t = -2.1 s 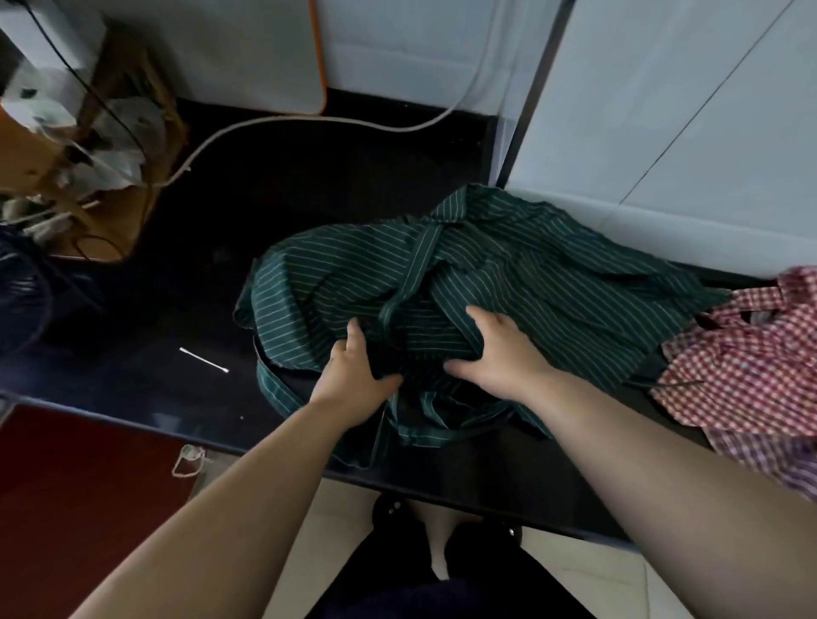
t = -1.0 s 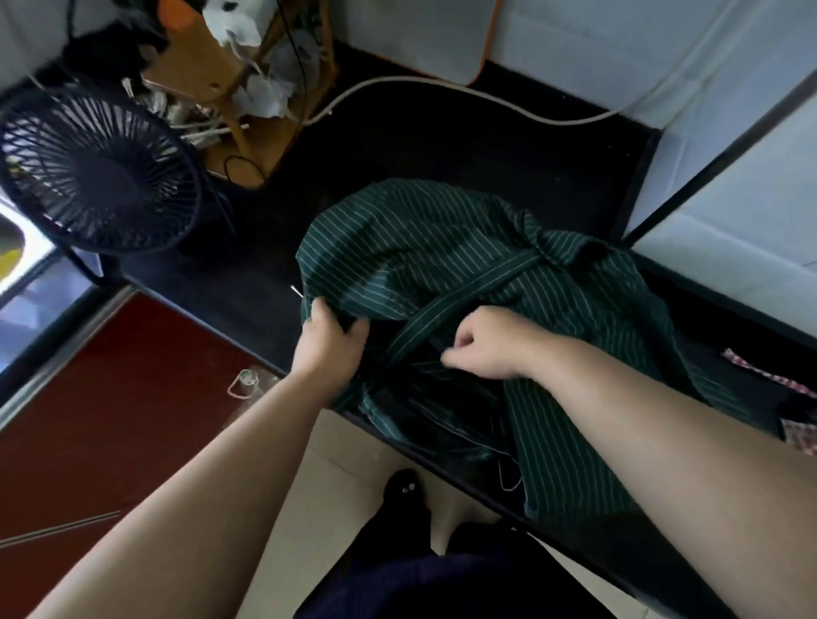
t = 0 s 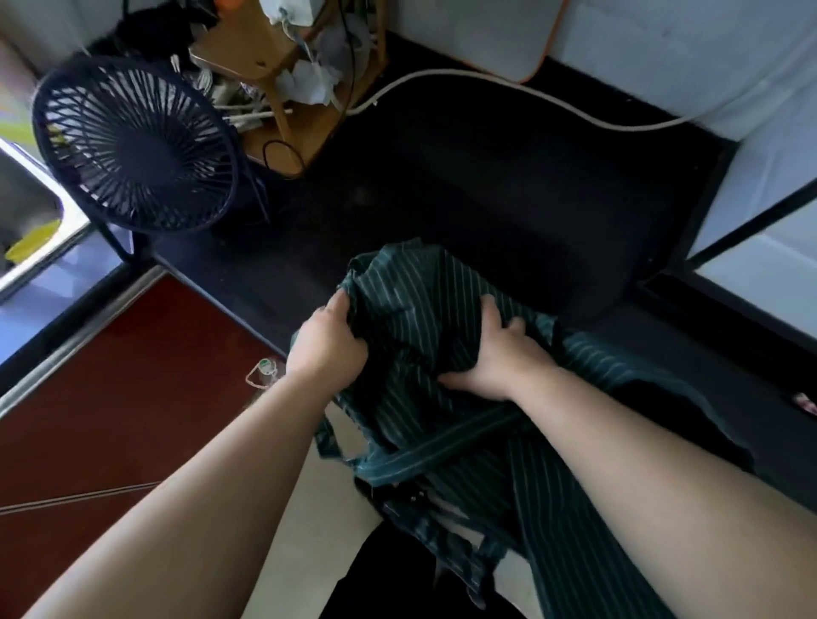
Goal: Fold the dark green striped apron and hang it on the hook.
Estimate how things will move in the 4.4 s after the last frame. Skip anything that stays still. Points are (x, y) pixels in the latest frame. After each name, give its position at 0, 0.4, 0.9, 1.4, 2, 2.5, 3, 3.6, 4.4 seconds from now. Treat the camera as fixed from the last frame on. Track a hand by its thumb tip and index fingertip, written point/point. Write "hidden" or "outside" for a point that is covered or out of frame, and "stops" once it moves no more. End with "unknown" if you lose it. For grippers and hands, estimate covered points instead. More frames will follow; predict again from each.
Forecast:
dark green striped apron: (492, 415) (500, 506) outside outside outside outside outside outside outside
left hand: (350, 338)/(348, 296) (374, 427)/(378, 426) (374, 574)/(390, 558) outside outside outside outside outside outside
right hand: (436, 375)/(485, 293) (514, 411)/(524, 387) outside/(535, 602) outside outside outside outside outside outside

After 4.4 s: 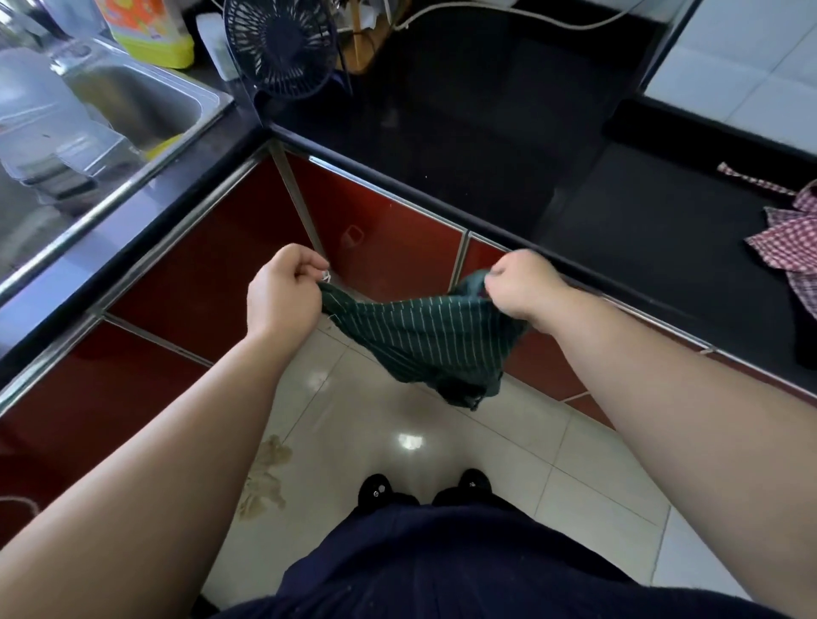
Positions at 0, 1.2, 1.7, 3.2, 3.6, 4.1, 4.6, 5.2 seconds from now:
dark green striped apron: (434, 338) (469, 342) (503, 384) (473, 318) (443, 314) (401, 301) (418, 308) (407, 308)
left hand: (292, 286)/(325, 269) (433, 334)/(408, 228) (328, 225)/(345, 234) (393, 277)/(404, 266) (355, 254)/(347, 304) (260, 225)/(255, 214) (303, 234)/(321, 226) (322, 171)/(334, 126)
right hand: (493, 284)/(492, 298) (462, 245)/(442, 247) (524, 344)/(531, 308) (581, 127)/(553, 196) (608, 176)/(593, 172) (555, 227)/(567, 199) (561, 176)/(557, 158) (541, 192)/(548, 140)

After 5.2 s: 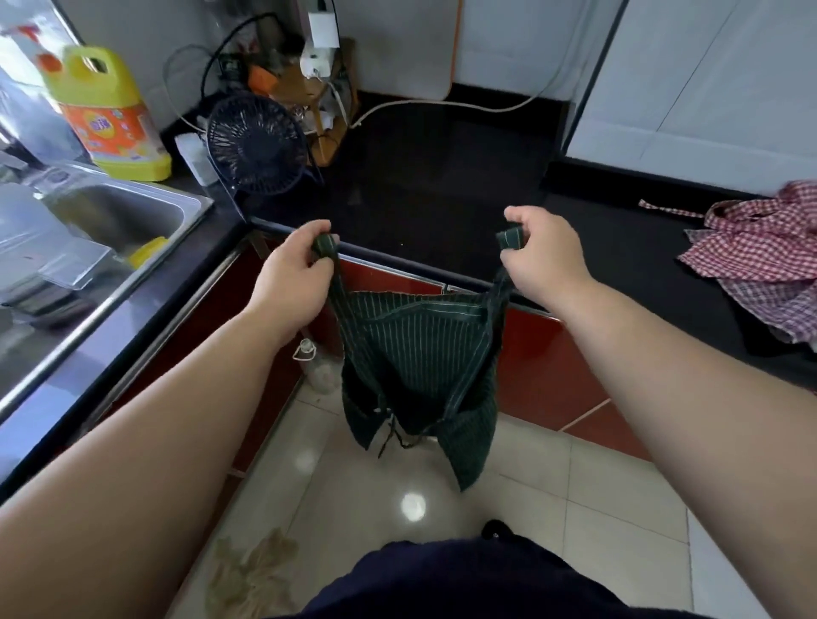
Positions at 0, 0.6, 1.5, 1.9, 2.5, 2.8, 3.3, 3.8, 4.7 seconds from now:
dark green striped apron: (419, 364) (437, 227) (457, 211) (446, 232) (464, 215) (461, 212) (460, 210) (475, 205) (458, 197)
left hand: (327, 256)/(332, 218) (370, 26)/(373, 29) (429, 170)/(429, 161) (403, 248)/(412, 221) (438, 178)/(427, 151) (439, 180)/(409, 174) (419, 185)/(412, 187) (453, 209)/(461, 197) (434, 193)/(430, 181)
right hand: (514, 247)/(510, 206) (576, 21)/(566, 31) (494, 148)/(502, 152) (468, 249)/(483, 223) (491, 169)/(499, 151) (483, 200)/(505, 199) (490, 207)/(503, 206) (488, 214)/(499, 216) (466, 202)/(484, 192)

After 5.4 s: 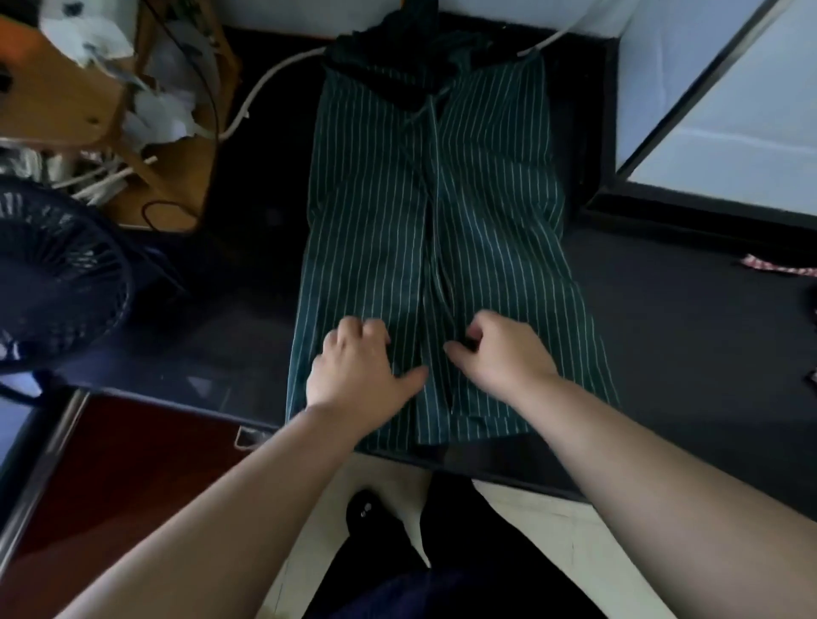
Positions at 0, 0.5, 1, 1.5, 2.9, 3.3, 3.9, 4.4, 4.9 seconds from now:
dark green striped apron: (434, 243) (441, 248) (448, 250) (448, 250) (452, 266) (450, 252) (449, 245) (445, 251) (445, 253)
left hand: (427, 363)/(385, 329) (412, 345)/(408, 372) (459, 452)/(448, 374) (435, 467)/(444, 436) (389, 153)/(408, 121) (398, 117)/(389, 109) (426, 130)/(433, 142) (326, 98)/(321, 118) (287, 145)/(279, 82)
right hand: (444, 340)/(465, 333) (469, 406)/(469, 379) (500, 387)/(496, 389) (500, 458)/(491, 409) (488, 143)/(490, 118) (464, 160)/(481, 112) (443, 106)/(441, 125) (537, 109)/(531, 119) (556, 149)/(589, 70)

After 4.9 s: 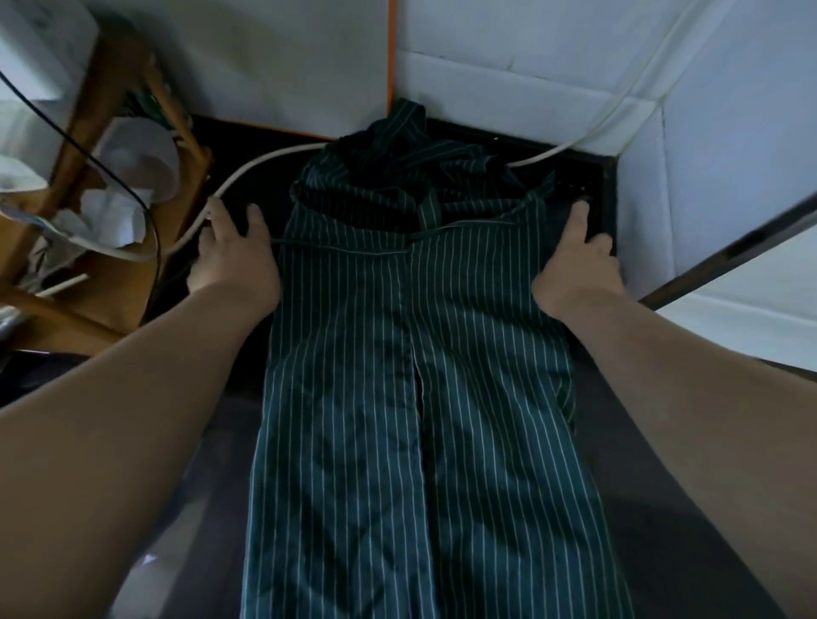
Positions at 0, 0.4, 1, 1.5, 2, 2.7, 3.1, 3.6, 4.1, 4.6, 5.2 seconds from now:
dark green striped apron: (421, 383) (419, 389) (419, 389) (419, 389) (418, 402) (420, 395) (418, 378) (417, 374) (417, 380) (409, 359) (412, 348)
left hand: (242, 266)/(239, 196) (391, 311)/(360, 256) (446, 435)/(439, 377) (464, 505)/(443, 408) outside/(405, 570) (325, 606)/(322, 605) (296, 571)/(290, 572) (263, 576)/(234, 562) outside/(345, 574) (279, 580)/(274, 584) (256, 536)/(230, 508)
right hand: (549, 280)/(585, 201) (459, 326)/(490, 279) (527, 403)/(526, 364) (539, 451)/(552, 397) outside/(457, 534) outside (511, 590)/(511, 562) (586, 569)/(608, 545) outside/(487, 560) (539, 576)/(539, 568) (571, 531)/(586, 478)

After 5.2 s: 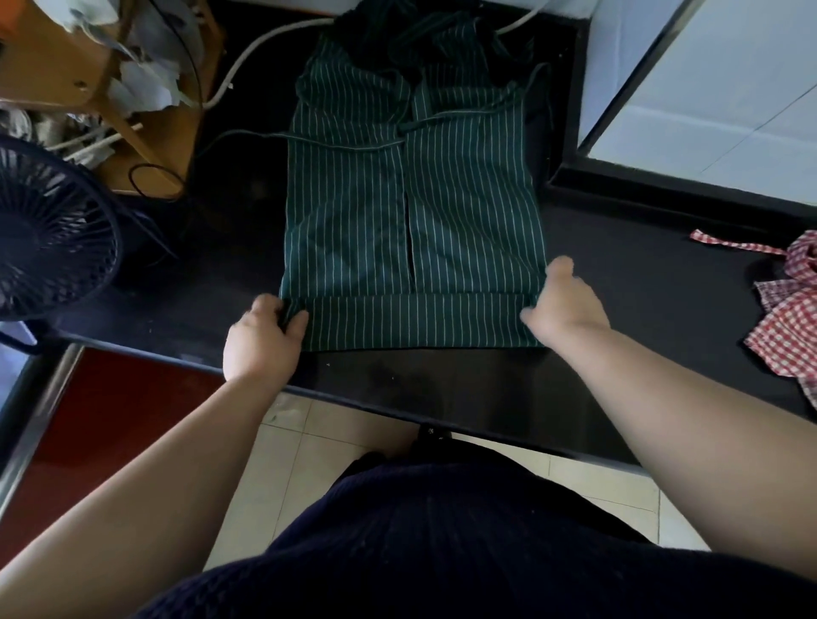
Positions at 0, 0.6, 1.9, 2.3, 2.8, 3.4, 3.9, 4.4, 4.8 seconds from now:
dark green striped apron: (411, 198) (411, 195) (402, 208) (399, 209) (405, 226) (414, 255) (413, 261) stops
left hand: (299, 313)/(278, 299) (358, 353)/(365, 306) (334, 322)/(330, 328) (304, 299)/(290, 273) (372, 389)/(367, 316) (324, 327)/(312, 313) (325, 336)/(343, 291) (314, 308)/(315, 297) (273, 240)/(258, 241)
right hand: (533, 308)/(547, 273) (469, 313)/(489, 333) (457, 324)/(490, 320) (493, 308)/(512, 273) (446, 353)/(452, 305) (489, 338)/(462, 312) (491, 304)/(482, 280) (494, 295)/(505, 296) (540, 285)/(567, 249)

